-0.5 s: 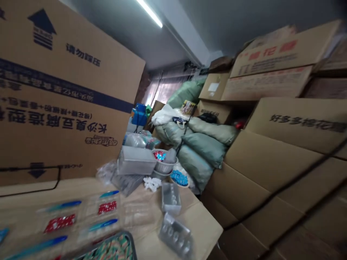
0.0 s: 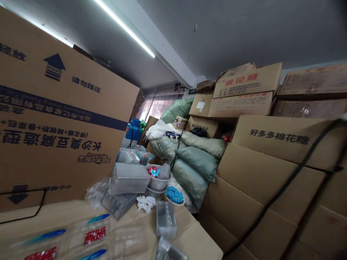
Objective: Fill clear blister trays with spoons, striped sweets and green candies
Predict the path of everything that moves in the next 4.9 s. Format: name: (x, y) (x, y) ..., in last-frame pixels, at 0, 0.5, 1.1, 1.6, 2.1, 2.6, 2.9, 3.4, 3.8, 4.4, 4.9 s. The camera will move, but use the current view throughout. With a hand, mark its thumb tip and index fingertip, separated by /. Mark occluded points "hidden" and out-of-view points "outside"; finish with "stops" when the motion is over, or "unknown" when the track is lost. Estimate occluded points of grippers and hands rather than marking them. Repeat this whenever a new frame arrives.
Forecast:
striped sweet: hidden outside (80, 242) (77, 245) (74, 248) stops

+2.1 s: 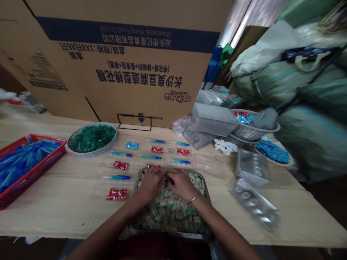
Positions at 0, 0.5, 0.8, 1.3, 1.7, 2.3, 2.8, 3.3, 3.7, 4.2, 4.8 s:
striped sweet: hidden (172, 187) (167, 187) (167, 189) (165, 191) (167, 194) (165, 196) (169, 197) (168, 197) (163, 195) (171, 162)
left hand: (160, 178)/(162, 181) (172, 189)/(170, 187) (169, 188)/(167, 187) (170, 192)/(166, 189) (167, 194)/(164, 190) (170, 196)/(166, 193) (169, 196)/(165, 193) (172, 198)/(170, 197) (169, 194)/(167, 193) (167, 198)/(163, 196) (156, 190)/(156, 186)
right hand: (171, 183)/(166, 182) (174, 181)/(173, 183) (172, 189)/(168, 187) (172, 197)/(165, 190) (169, 201)/(165, 195) (173, 201)/(166, 196) (169, 202)/(166, 203) (174, 200)/(172, 203) (172, 197)/(172, 201) (167, 200)/(162, 198) (168, 161)/(169, 162)

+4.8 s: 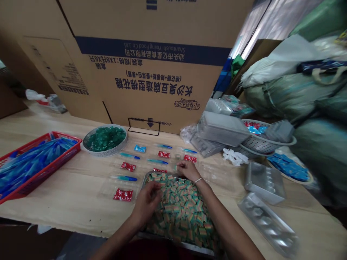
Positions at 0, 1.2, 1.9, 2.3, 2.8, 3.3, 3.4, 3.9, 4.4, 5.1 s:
striped sweet: (177, 168) (176, 174) (176, 175) (177, 174) stops
left hand: (162, 194)/(162, 190) (173, 195)/(175, 180) (174, 189)/(173, 181) (172, 176)/(174, 177) (172, 176)/(174, 176) (175, 186)/(176, 184) (174, 194)/(175, 194) (172, 199)/(178, 200) (174, 203)/(180, 205) (176, 200)/(177, 197)
right hand: (175, 167)/(176, 167) (178, 175)/(175, 173) (174, 174)/(176, 174) (173, 173)/(175, 173) (173, 172)/(175, 173) (187, 185)/(183, 185) (190, 198)/(186, 198) (187, 196)/(185, 196) (188, 203)/(185, 204) (179, 199)/(180, 203)

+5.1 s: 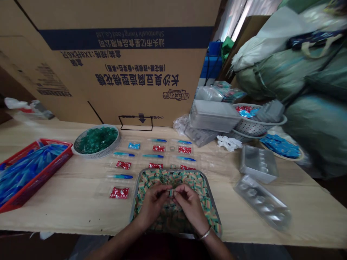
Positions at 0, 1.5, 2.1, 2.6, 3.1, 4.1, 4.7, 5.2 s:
striped sweet: (171, 192) (148, 172) (147, 158) (147, 149) stops
left hand: (169, 192)/(171, 189) (144, 185)/(147, 174) (144, 187)/(148, 180) (149, 183)/(150, 185) (155, 196)/(157, 197) (158, 200)/(161, 203) (163, 206)/(164, 200) (155, 200)/(157, 192)
right hand: (172, 191)/(175, 193) (151, 171)/(149, 171) (143, 147)/(145, 146) (158, 179)/(156, 178) (167, 204)/(163, 202) (168, 204)/(164, 204) (164, 203)/(164, 202) (165, 190)/(163, 194)

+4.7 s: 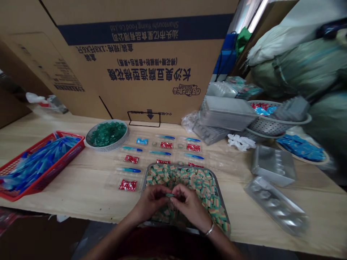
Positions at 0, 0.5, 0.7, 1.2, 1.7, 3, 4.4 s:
metal tray of striped sweets: (183, 198) (183, 198) (183, 198) (183, 198) (183, 198) (183, 198) (171, 150)
striped sweet: (169, 195) (167, 189) (169, 191) (169, 191) (146, 178) (130, 141) (132, 139)
left hand: (172, 201)/(173, 195) (163, 195)/(166, 187) (163, 192)/(165, 187) (168, 195)/(170, 192) (147, 184)/(145, 175) (116, 176)/(115, 171) (147, 146)/(147, 143)
right hand: (172, 199)/(172, 198) (173, 186)/(171, 190) (176, 191)/(175, 195) (173, 194)/(169, 199) (151, 185)/(144, 183) (126, 141)/(128, 140) (197, 147)/(196, 149)

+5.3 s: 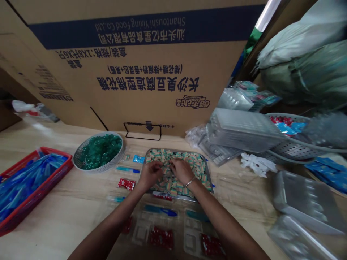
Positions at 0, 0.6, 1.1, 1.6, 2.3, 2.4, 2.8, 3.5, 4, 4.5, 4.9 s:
striped sweet: (167, 166) (171, 175) (172, 175) (170, 181) (168, 173) (167, 173) (171, 180) (190, 241) stops
left hand: (163, 170)/(164, 168) (171, 177)/(171, 174) (173, 180)/(171, 175) (171, 178)/(169, 176) (167, 181)/(163, 176) (166, 181)/(163, 177) (172, 184)/(170, 179) (187, 233)/(192, 233) (192, 239)/(191, 236) (173, 195)/(177, 197) (179, 186)/(179, 185)
right hand: (173, 167)/(169, 167) (173, 177)/(172, 177) (175, 177)/(173, 176) (172, 180)/(173, 183) (172, 166)/(169, 166) (170, 172)/(168, 174) (171, 184)/(172, 181) (196, 246)/(190, 244) (198, 239)/(192, 241) (187, 189)/(185, 191) (191, 187)/(186, 187)

